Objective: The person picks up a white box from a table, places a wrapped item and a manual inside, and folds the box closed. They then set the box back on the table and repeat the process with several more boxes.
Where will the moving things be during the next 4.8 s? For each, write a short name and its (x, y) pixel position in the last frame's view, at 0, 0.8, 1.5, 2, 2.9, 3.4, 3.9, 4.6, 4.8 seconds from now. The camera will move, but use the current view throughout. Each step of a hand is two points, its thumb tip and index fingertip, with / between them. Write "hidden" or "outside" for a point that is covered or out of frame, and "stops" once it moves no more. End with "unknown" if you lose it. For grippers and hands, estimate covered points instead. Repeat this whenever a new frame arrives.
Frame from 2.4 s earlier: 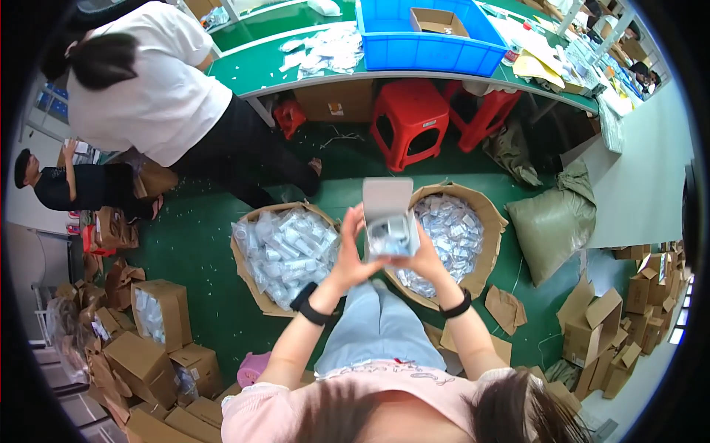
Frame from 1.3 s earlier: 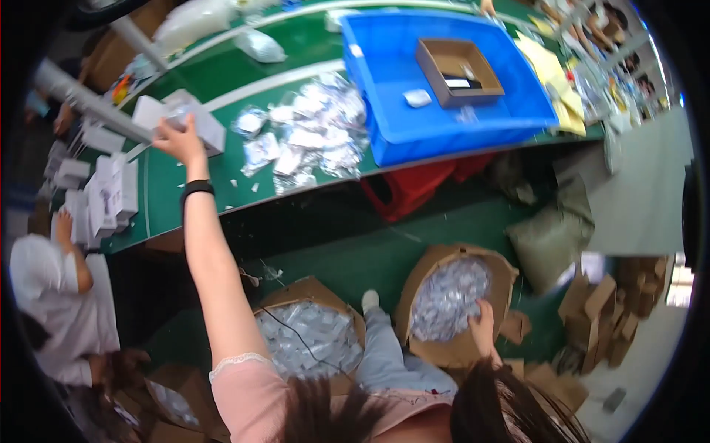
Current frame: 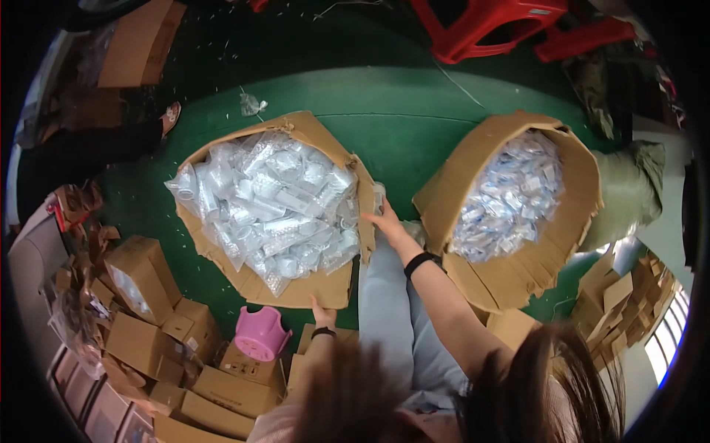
carton of bubble-wrapped items: (277, 210) (254, 183) (231, 211) (231, 211) (231, 211) (231, 211) (231, 211) (233, 225) (232, 216)
carton of small plastic packets: (510, 208) (510, 208) (504, 200) (481, 145) (479, 124) stops
left hand: (318, 296)/(323, 291) (260, 287)/(253, 279) (432, 203)/(434, 176) (429, 57)/(443, 48) (366, 381)/(364, 360) (383, 435)/(375, 413) (333, 410)/(322, 395) (260, 285)/(255, 285) (255, 275)/(249, 273)
right hand: (369, 216)/(382, 192) (294, 233)/(314, 213) (511, 291)/(526, 293) (429, 222)/(435, 218) (463, 335)/(464, 328) unknown

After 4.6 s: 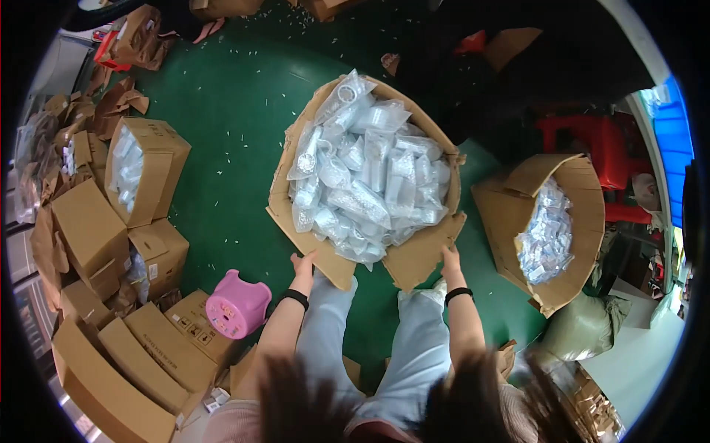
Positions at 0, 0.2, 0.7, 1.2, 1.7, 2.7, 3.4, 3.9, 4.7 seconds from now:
carton of bubble-wrapped items: (366, 183) (357, 173) (331, 167) (294, 139) (314, 149) stops
carton of small plastic packets: (544, 230) (544, 230) (544, 230) (544, 230) (544, 230) (522, 216) (521, 226) (516, 233) (508, 332)
left hand: (316, 253)/(300, 251) (306, 241)/(295, 236) (259, 216)/(257, 209) (281, 136)/(278, 119) (455, 222)/(444, 205) (466, 212)/(454, 207) (482, 203)/(479, 203) (494, 192)/(486, 177) (384, 426)/(378, 413)
right hand: (440, 246)/(450, 242) (434, 239)/(437, 236) (393, 244)/(396, 241) (246, 227)/(243, 223) (513, 294)/(523, 287) (507, 306)/(506, 307) (521, 307)/(521, 306) (534, 301)/(536, 301) (609, 342)/(608, 335)

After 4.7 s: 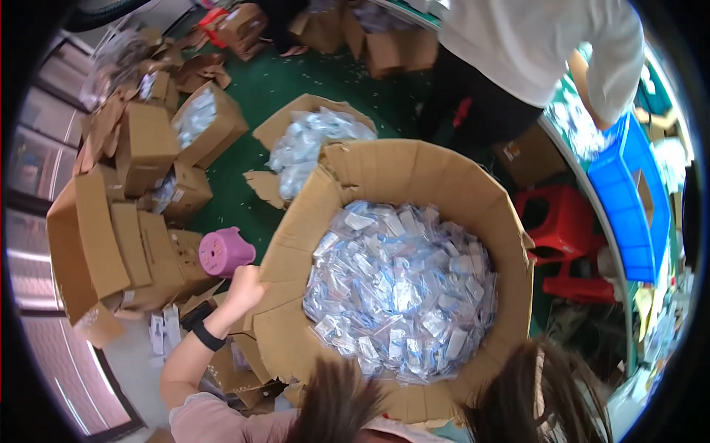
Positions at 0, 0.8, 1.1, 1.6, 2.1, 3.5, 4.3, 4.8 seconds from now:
carton of small plastic packets: (397, 282) (194, 140) (189, 91) (227, 35) (261, 50) (291, 74) (305, 57) (320, 43)
left hand: (267, 282)/(269, 270) (117, 186)/(119, 182) (118, 132)/(120, 129) (167, 59)/(167, 61) (219, 70)/(219, 72) (240, 82)/(242, 84) (259, 67)/(258, 66) (278, 46)/(278, 43)
right hand: (517, 348)/(517, 342) (255, 94)/(260, 91) (240, 31)/(246, 26) outside (300, 7)/(301, 9) (276, 115)/(278, 118) (348, 42)/(350, 42) (326, 79)/(333, 76)

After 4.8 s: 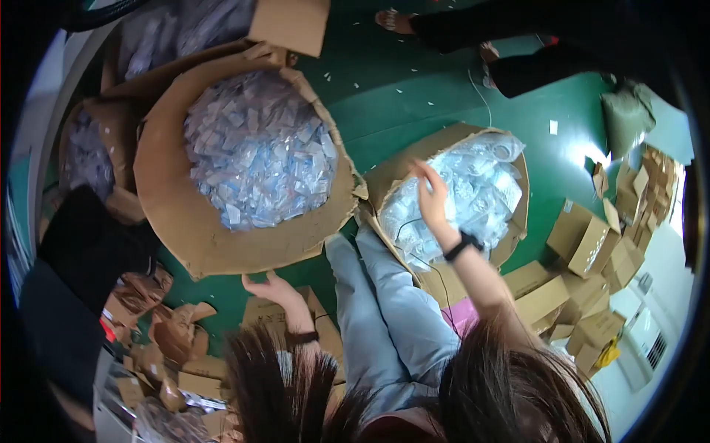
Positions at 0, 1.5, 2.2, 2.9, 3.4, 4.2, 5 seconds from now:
carton of bubble-wrapped items: (455, 208) (456, 174) (460, 195) (460, 195) (464, 192) (497, 192) hidden
carton of small plastic packets: (251, 161) (241, 169) (241, 169) (241, 169) (241, 164) (264, 185) (271, 158)
left hand: (269, 262)/(256, 261) (480, 92)/(482, 89) (277, 317)/(277, 294) (266, 324)/(260, 299) (302, 279)/(296, 257) (322, 253)/(308, 241) (265, 164)/(259, 181)
right hand: (421, 179)/(420, 164) (381, 255)/(391, 239) (432, 317)/(438, 309) (416, 251)/(418, 231) (410, 205)/(400, 192) (460, 160)/(444, 155) (269, 89)/(272, 66)

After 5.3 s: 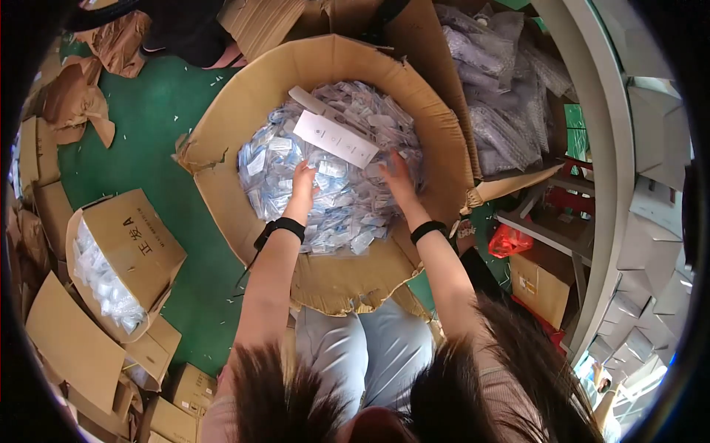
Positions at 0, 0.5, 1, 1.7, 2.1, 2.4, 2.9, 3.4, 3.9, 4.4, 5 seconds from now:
empty white product box: (335, 133) (331, 142) (438, 320) hidden hidden hidden hidden hidden hidden hidden hidden
bunch of small plastic packets: hidden hidden hidden hidden hidden hidden (347, 189) (352, 203) (325, 229) (474, 343) hidden
left hand: (315, 168)/(306, 160) (313, 177)/(301, 171) (418, 442)/(401, 342) unknown
right hand: (376, 166)/(393, 143) (342, 185)/(365, 152) outside/(445, 370) (471, 397)/(484, 365) (363, 201)/(384, 195) (384, 156)/(414, 149) (368, 163)/(382, 159) (361, 168)/(361, 162) (357, 189)/(355, 172) (620, 324)/(601, 252) unknown

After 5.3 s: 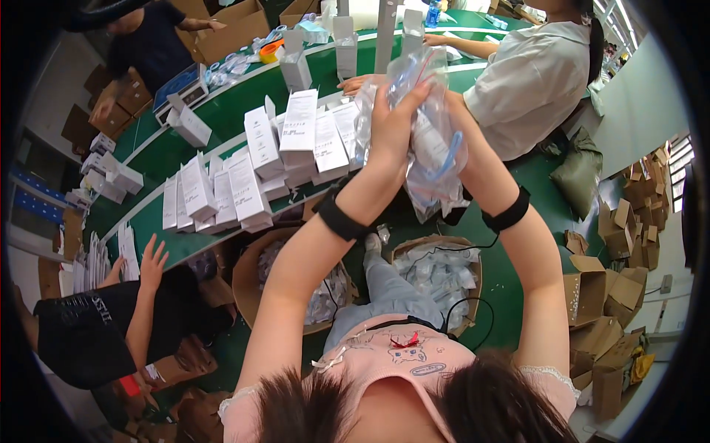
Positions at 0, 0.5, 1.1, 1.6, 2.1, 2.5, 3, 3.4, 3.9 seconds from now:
bunch of small plastic packets: (422, 133) (417, 43) (408, 99) stops
single small plastic packet: hidden (393, 198) (393, 198) (393, 198) (393, 198) (393, 198) (386, 204) (386, 172) (375, 34)
left hand: (424, 87)/(413, 79) (422, 15)/(416, 19) (418, 77)/(402, 63) (399, 197)/(403, 179) (332, 285)/(331, 278) (328, 284)/(324, 277) (331, 297)/(327, 288) (350, 294)/(350, 281) (311, 138)/(288, 112)
right hand: (439, 83)/(413, 82) (429, 18)/(416, 20) (411, 90)/(410, 89) (428, 129)/(430, 124) (376, 218)/(384, 215) (377, 223)/(378, 217) (363, 222)/(363, 223) (363, 229)/(362, 228) (407, 181)/(392, 171)

